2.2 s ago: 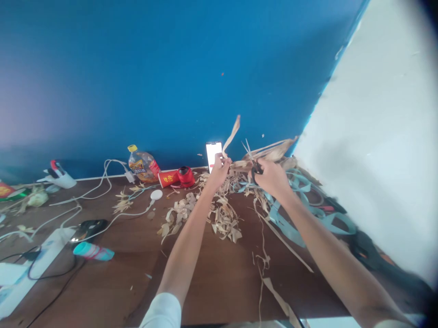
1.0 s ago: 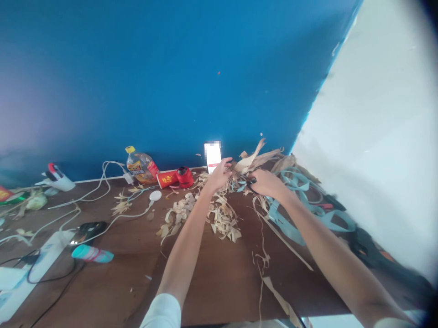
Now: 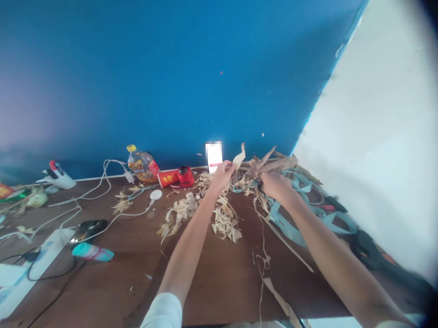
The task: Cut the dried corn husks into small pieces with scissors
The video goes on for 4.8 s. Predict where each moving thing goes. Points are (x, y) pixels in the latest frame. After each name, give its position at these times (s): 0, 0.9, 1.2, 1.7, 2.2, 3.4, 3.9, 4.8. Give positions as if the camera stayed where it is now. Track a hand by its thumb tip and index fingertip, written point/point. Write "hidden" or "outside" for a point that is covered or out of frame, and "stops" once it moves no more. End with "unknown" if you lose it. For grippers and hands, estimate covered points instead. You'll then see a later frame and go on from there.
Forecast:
black-handled scissors: (259, 181) (253, 168) (254, 166) (260, 162) (253, 163) (236, 175) (233, 188) (234, 190)
single dried corn husk leaf: (238, 159) (242, 167) (247, 165) (251, 164) (249, 165) (230, 182) (228, 206) (224, 211)
left hand: (236, 166)/(236, 169) (229, 188)/(230, 186) (243, 174)/(238, 181) (239, 179)/(239, 173) (247, 181)/(244, 180) (232, 189)/(232, 187) (225, 193)/(224, 192) (224, 192)/(223, 190)
right hand: (265, 187)/(261, 186) (240, 171)/(243, 166) (242, 169)/(247, 165) (247, 166)/(251, 158) (243, 169)/(249, 162) (238, 184)/(235, 174) (230, 197)/(225, 188) (226, 196)/(229, 195)

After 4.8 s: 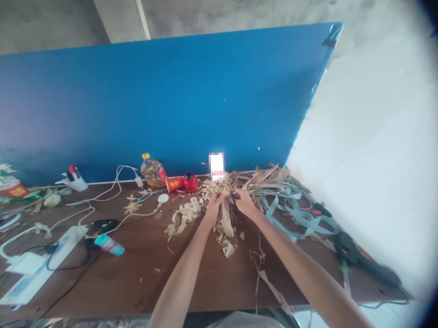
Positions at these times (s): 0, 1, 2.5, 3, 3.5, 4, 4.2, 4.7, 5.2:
black-handled scissors: (234, 194) (230, 191) (239, 192) (239, 193) (241, 188) (239, 176) (246, 171) (251, 165) (252, 165)
single dried corn husk leaf: (225, 212) (221, 209) (220, 194) (224, 193) (226, 191) (228, 189) (232, 190) (233, 185) (234, 185)
left hand: (225, 195)/(224, 194) (221, 189)/(222, 190) (221, 189)/(222, 194) (225, 192)/(226, 195) (224, 190)/(224, 194) (228, 195)/(228, 196) (231, 198)/(230, 198) (229, 195)/(226, 198) (229, 195)/(232, 200)
right hand: (227, 199)/(229, 198) (223, 195)/(226, 193) (239, 199)/(233, 195) (240, 203)/(236, 199) (236, 193)/(233, 188) (234, 183)/(234, 173) (242, 178)/(245, 168) (244, 172)/(250, 159) (244, 170)/(248, 160)

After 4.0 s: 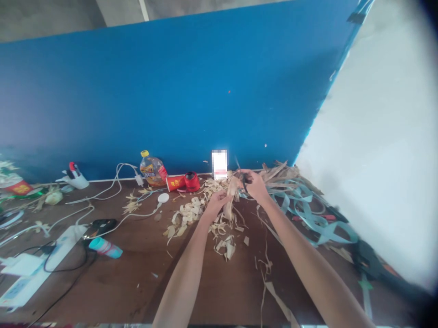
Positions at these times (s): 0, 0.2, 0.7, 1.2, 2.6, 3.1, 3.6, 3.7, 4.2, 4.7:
black-handled scissors: (244, 176) (252, 170) (257, 165) (258, 164) (240, 196) (245, 198) (244, 202) (244, 202) (251, 197) (247, 175)
single dried corn husk leaf: (232, 190) (235, 191) (237, 185) (238, 186) (230, 181) (232, 184) (232, 185) (232, 185) (226, 181) (232, 184)
left hand: (232, 197)/(232, 197) (235, 200)/(234, 200) (233, 196)/(229, 199) (233, 196)/(235, 201) (231, 195)/(233, 200) (233, 198)/(231, 187) (234, 203)/(235, 191) (234, 203)/(235, 190) (231, 198)/(229, 186) (231, 195)/(227, 190)
right hand: (239, 183)/(238, 172) (246, 178)/(250, 167) (250, 172)/(256, 158) (250, 170)/(253, 159) (245, 203)/(240, 203) (250, 206)/(246, 206) (254, 211)/(250, 211) (254, 211)/(250, 211) (257, 205)/(255, 204) (240, 182)/(242, 177)

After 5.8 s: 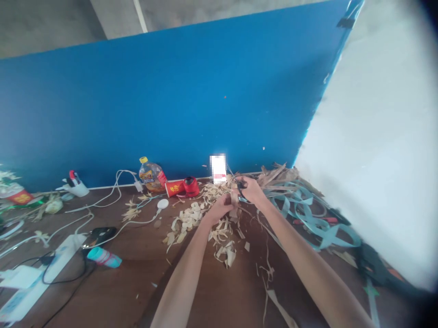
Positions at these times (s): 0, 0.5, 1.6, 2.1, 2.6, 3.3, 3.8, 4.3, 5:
single dried corn husk leaf: (233, 195) (231, 187) (224, 192) (227, 188) (227, 186) (228, 185) (229, 186) (232, 187) (229, 184)
left hand: (238, 205)/(237, 199) (233, 194)/(231, 195) (224, 199)/(219, 197) (228, 195)/(226, 194) (229, 193)/(228, 191) (227, 185)/(228, 183) (224, 189)/(232, 188) (232, 190)/(230, 186) (229, 185)/(225, 184)
right hand: (233, 190)/(234, 179) (232, 191)/(232, 177) (233, 193)/(230, 181) (228, 195)/(227, 188) (228, 192)/(231, 189) (234, 181)/(236, 180) (233, 186)/(234, 182) (232, 188)/(233, 181) (232, 188)/(233, 178)

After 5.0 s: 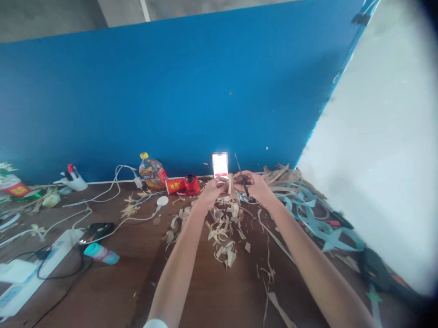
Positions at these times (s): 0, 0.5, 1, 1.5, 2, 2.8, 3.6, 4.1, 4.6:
black-handled scissors: (243, 178) (240, 180) (240, 180) (241, 180) (240, 183) (239, 181) (238, 185) stops
left hand: (232, 185)/(227, 183) (236, 190)/(233, 187) (234, 192)/(231, 187) (235, 188)/(232, 188) (231, 192)/(234, 188) (232, 190)/(232, 189) (231, 187)/(231, 186) (227, 192)/(232, 191) (228, 194)/(231, 188)
right hand: (234, 188)/(235, 178) (238, 188)/(236, 178) (239, 189)/(234, 180) (242, 189)/(237, 178) (239, 191)/(232, 180) (236, 195)/(232, 180) (243, 191)/(230, 181) (240, 189)/(231, 180) (238, 192)/(232, 182)

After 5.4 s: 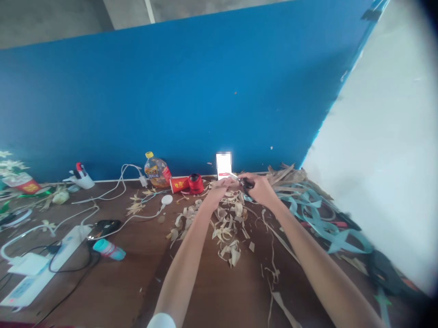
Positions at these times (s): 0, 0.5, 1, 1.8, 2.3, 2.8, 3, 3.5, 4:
black-handled scissors: (243, 182) (250, 174) (253, 175) (257, 194) stops
single dried corn husk leaf: (233, 185) (239, 180) (242, 181) (236, 180) (239, 183) (237, 182) (229, 177) (239, 182) (237, 182)
left hand: (232, 179)/(236, 183) (241, 192)/(237, 179) (244, 194)/(245, 180) (239, 191)/(239, 175) (240, 197)/(244, 181) (237, 196)/(241, 179) (231, 190)/(232, 173) (239, 197)/(243, 180) (236, 196)/(240, 179)
right hand: (246, 188)/(237, 178) (242, 183)/(245, 172) (246, 181)/(248, 172) (253, 203)/(244, 191) (254, 207)/(243, 194) (256, 206)/(245, 194) (259, 205)/(248, 193) (253, 205)/(243, 194) (260, 207)/(250, 197)

